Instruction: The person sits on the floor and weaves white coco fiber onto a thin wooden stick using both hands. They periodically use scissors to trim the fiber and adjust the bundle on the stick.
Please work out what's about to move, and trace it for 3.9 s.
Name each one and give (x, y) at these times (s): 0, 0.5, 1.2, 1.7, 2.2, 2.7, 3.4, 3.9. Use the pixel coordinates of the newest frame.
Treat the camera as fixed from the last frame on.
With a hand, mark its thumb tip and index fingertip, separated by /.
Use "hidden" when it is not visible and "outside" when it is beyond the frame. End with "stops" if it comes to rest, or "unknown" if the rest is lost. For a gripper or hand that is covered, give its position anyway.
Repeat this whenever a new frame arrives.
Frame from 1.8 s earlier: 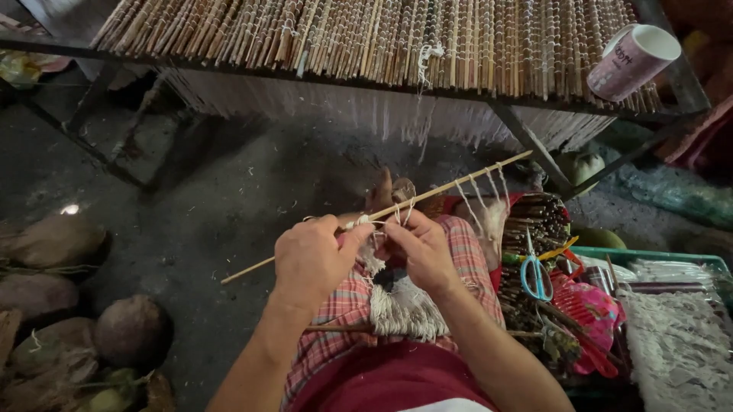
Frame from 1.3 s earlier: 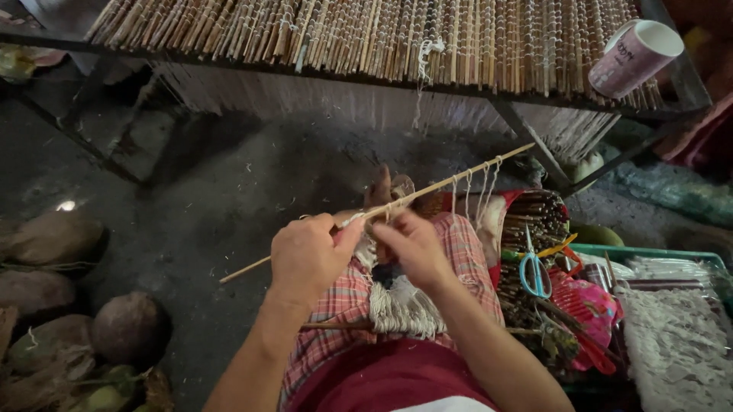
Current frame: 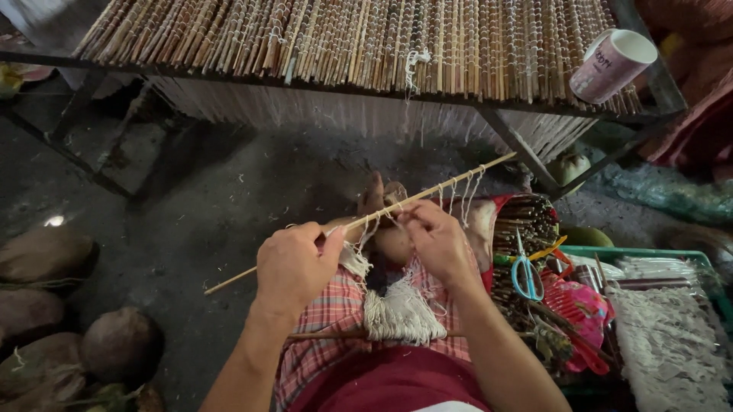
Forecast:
thin wooden stick with hanging strings: (362, 221) (371, 223) (352, 196) (344, 190) (391, 193) (411, 190) (403, 194) (406, 194)
small bundle of white strings: (352, 254) (359, 257) (340, 248) (325, 238) (345, 245) (361, 238) (357, 243) (355, 244)
left hand: (342, 233)/(323, 245) (350, 235)/(331, 246) (326, 213)/(317, 222) (319, 207)/(312, 203) (332, 220)/(320, 200) (339, 222)/(319, 251) (353, 222)/(320, 242) (347, 226)/(324, 243)
right hand: (401, 222)/(396, 218) (420, 228)/(417, 241) (424, 233)/(425, 245) (378, 264)/(380, 267) (383, 196)/(377, 195) (356, 229)/(359, 224) (400, 204)/(393, 211) (376, 223)/(371, 227)

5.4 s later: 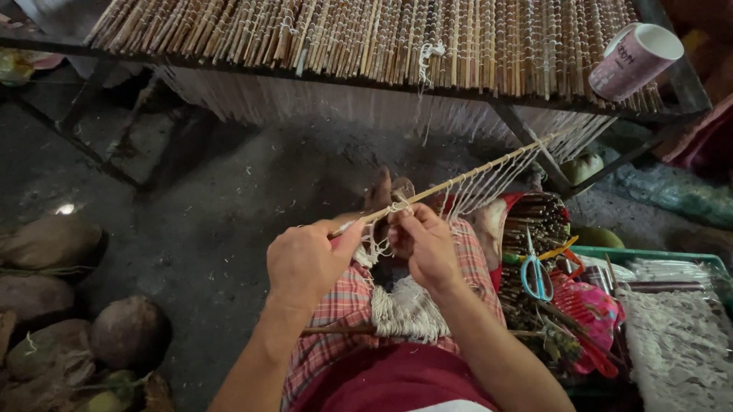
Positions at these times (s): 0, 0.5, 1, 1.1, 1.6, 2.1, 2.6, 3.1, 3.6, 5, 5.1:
thin wooden stick with hanging strings: (417, 198) (412, 207) (414, 199) (415, 197) (410, 198) (409, 199) (410, 205) (426, 201) (420, 199) (488, 175) (495, 169)
left hand: (364, 228)/(338, 237) (367, 230)/(335, 237) (357, 230)/(336, 239) (356, 227)/(336, 240) (352, 233)/(333, 234) (345, 232)/(325, 239) (349, 232)/(331, 236) (353, 233)/(334, 233) (352, 228)/(325, 245) (335, 216)/(349, 205) (342, 234)/(360, 216)
right hand: (407, 210)/(404, 214) (383, 224)/(378, 228) (367, 239)/(368, 233) (372, 232)/(370, 232) (389, 225)/(389, 219) (414, 209)/(405, 213) (408, 226)/(408, 220) (442, 221)/(440, 224) (458, 216)/(453, 222) (394, 209)/(387, 211) (394, 208)/(387, 211)

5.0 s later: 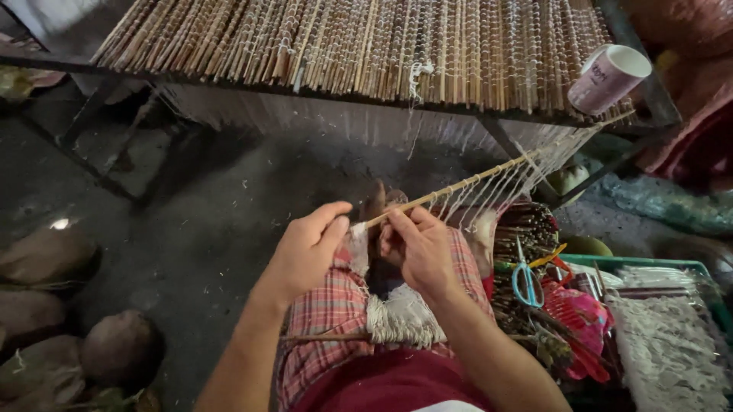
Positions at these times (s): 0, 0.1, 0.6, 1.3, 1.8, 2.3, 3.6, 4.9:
thin wooden stick with hanging strings: (481, 176) (487, 170) (481, 176) (469, 187) (469, 192) (469, 191) (467, 195) (458, 199)
small bundle of white strings: (359, 247) (363, 248) (370, 254) (364, 257) (363, 258) (364, 259) (363, 265) (363, 272)
left hand: (339, 216)/(351, 206) (345, 232)/(362, 216) (344, 238)/(365, 224) (343, 241)/(364, 230) (343, 243)/(364, 231) (344, 242)/(364, 233) (363, 233)/(350, 252) (362, 231)/(345, 251)
right hand: (393, 211)/(387, 213) (393, 209)/(387, 212) (383, 238)/(381, 234) (377, 243)/(378, 242) (379, 243)/(381, 241) (395, 229)/(396, 232) (373, 244)/(374, 239) (388, 235)/(388, 237)

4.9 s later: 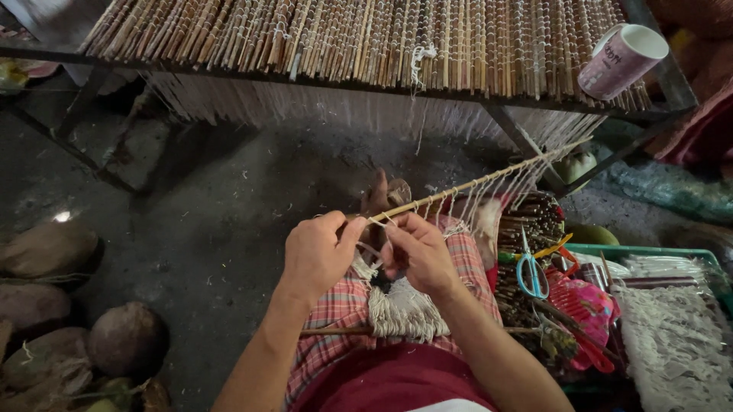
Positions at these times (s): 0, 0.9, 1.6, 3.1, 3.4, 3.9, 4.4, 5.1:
thin wooden stick with hanging strings: (460, 189) (463, 188) (459, 188) (457, 145) (455, 145) (412, 134) (386, 150) (350, 153)
small bundle of white strings: (363, 265) (367, 266) (363, 268) (342, 245) (336, 249) (307, 239) (280, 237) (218, 229)
left hand: (361, 224)/(344, 244) (375, 231)/(350, 238) (366, 230)/(349, 240) (338, 191)/(322, 208) (336, 191)/(324, 213) (290, 189)/(268, 219) (258, 198)/(233, 221) (220, 183)/(193, 191)
right hand: (388, 227)/(388, 229) (389, 222)/(385, 230) (399, 219)/(398, 224) (388, 275)/(395, 273) (402, 196)/(399, 176) (448, 230)/(449, 239) (531, 103)/(515, 88) (534, 130)/(502, 116)

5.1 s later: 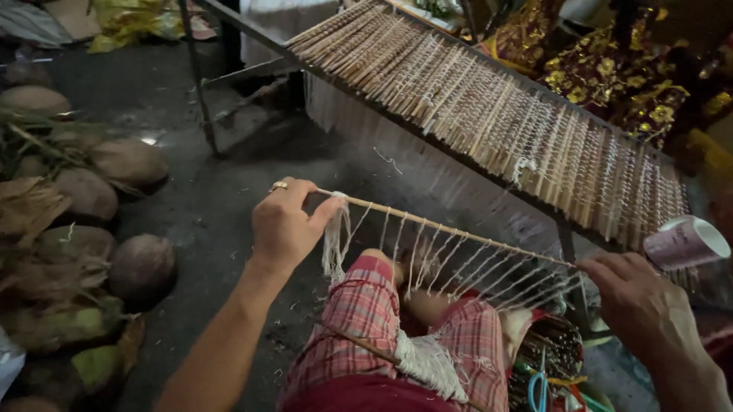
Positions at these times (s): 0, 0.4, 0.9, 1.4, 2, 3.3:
thin wooden stick with hanging strings: (447, 229) (445, 230) (466, 223) (504, 209) (503, 224) (515, 232)
small bundle of white strings: (336, 238) (321, 229) (280, 278) (295, 317) (318, 375) (366, 378)
left hand: (339, 201)/(314, 196) (314, 191)/(315, 196) (247, 252)/(239, 268) (195, 366)/(176, 372) (400, 378)/(392, 383) (371, 230)/(362, 232)
right hand: (604, 286)/(579, 261) (604, 291)/(572, 263) (609, 287)/(586, 270) (633, 304)/(627, 272) (653, 291)/(642, 275) (542, 288)/(534, 264)

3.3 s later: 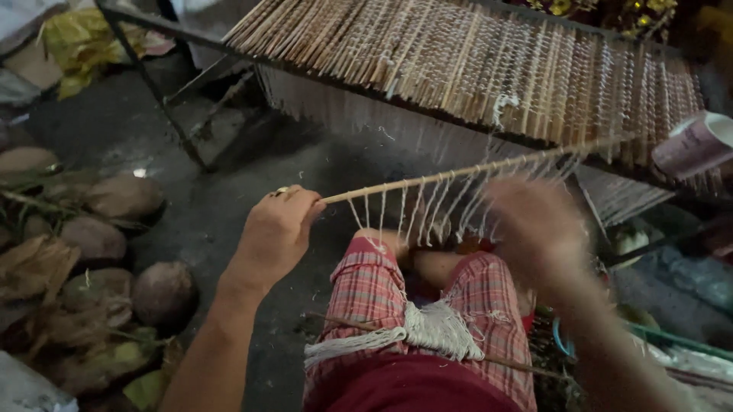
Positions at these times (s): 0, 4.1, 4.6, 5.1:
thin wooden stick with hanging strings: (470, 171) (266, 41) hidden hidden
left hand: (324, 204)/(319, 208) (213, 75)/(196, 78) (291, 197)/(273, 193) (464, 226)/(458, 240)
right hand: (515, 220)/(505, 198) (440, 253)/(427, 254) (405, 261)/(409, 268) (495, 262)/(490, 256)

